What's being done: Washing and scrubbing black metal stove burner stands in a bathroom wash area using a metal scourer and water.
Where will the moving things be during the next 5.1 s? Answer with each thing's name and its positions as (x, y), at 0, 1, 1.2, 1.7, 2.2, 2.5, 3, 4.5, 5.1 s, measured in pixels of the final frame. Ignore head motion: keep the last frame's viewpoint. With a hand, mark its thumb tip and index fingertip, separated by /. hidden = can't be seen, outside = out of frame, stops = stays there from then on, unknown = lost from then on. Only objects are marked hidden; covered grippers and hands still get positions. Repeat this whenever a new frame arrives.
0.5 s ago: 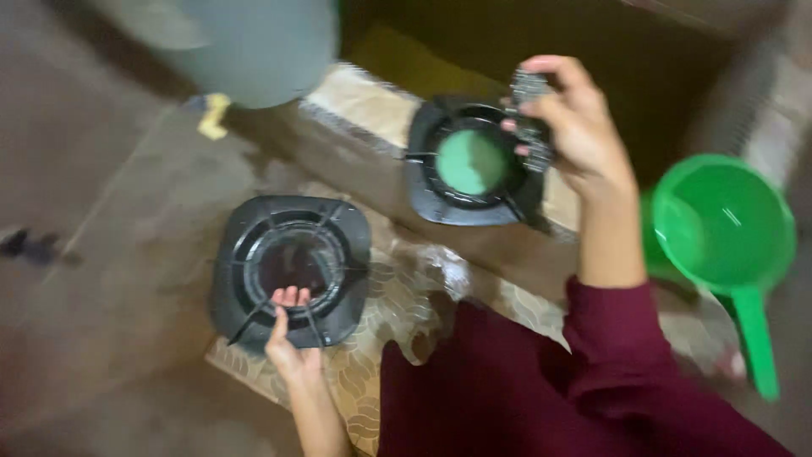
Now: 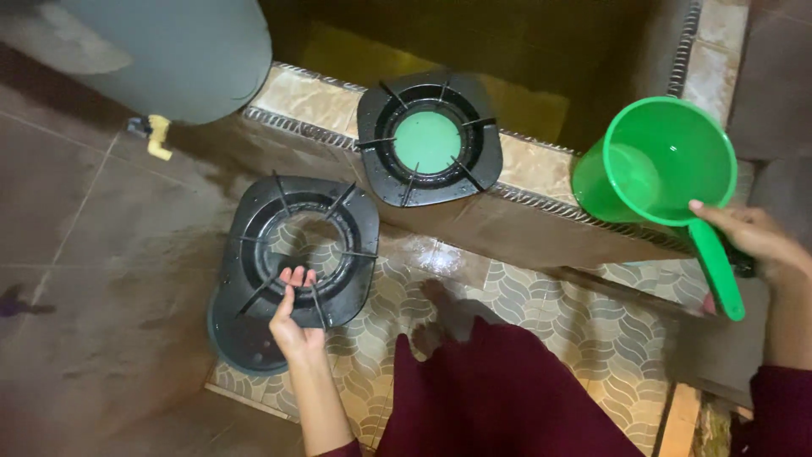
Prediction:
black metal stove burner stand: (304, 251) (215, 299) (182, 321) (160, 338) (140, 353) (121, 344) (116, 367) (117, 337) (98, 319)
green plastic water dipper: (662, 165) (242, 259) (98, 291) outside outside outside outside outside outside
steel wool scourer: (740, 263) hidden hidden hidden hidden hidden hidden (356, 198) outside
left hand: (286, 288)/(287, 270) (180, 317)/(197, 306) (155, 323)/(170, 325) (128, 341)/(108, 347) (110, 342)/(127, 348) (99, 346)/(116, 343) (92, 372)/(92, 371) (97, 399)/(104, 366) (88, 386)/(77, 383)

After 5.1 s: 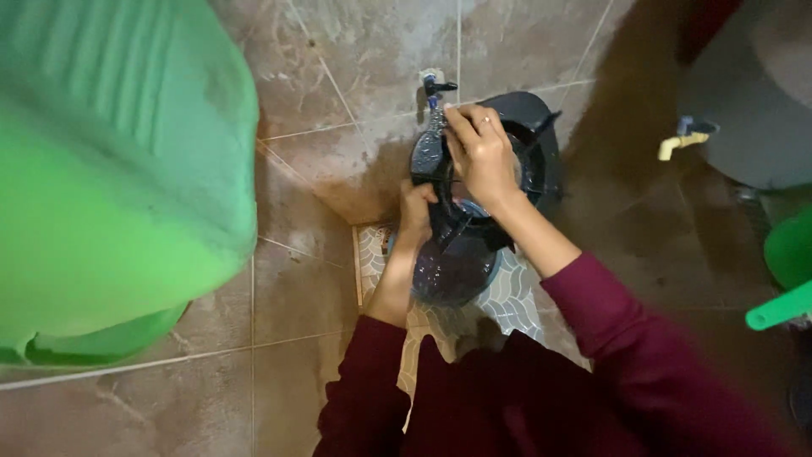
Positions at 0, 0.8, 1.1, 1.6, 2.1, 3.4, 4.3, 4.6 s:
black metal stove burner stand: (487, 168) (482, 155) (478, 151) (468, 152) (465, 147) (461, 150) (477, 150) (485, 150)
steel wool scourer: (438, 127) (452, 97) (437, 121) (435, 97) (428, 111) (412, 126) (517, 95) (508, 104)
left hand: (434, 191)/(428, 180) (439, 169)/(448, 166) (430, 164)/(434, 169) (425, 166)/(440, 163) (422, 166)/(432, 166) (418, 174)/(425, 173) (404, 179)/(436, 167) (440, 179)/(459, 171)
right hand: (445, 137)/(442, 112) (465, 116)/(452, 94) (446, 130)/(435, 115) (443, 110)/(428, 94) (434, 119)/(428, 109) (414, 136)/(411, 123) (491, 78)/(497, 66) (482, 89)/(485, 68)

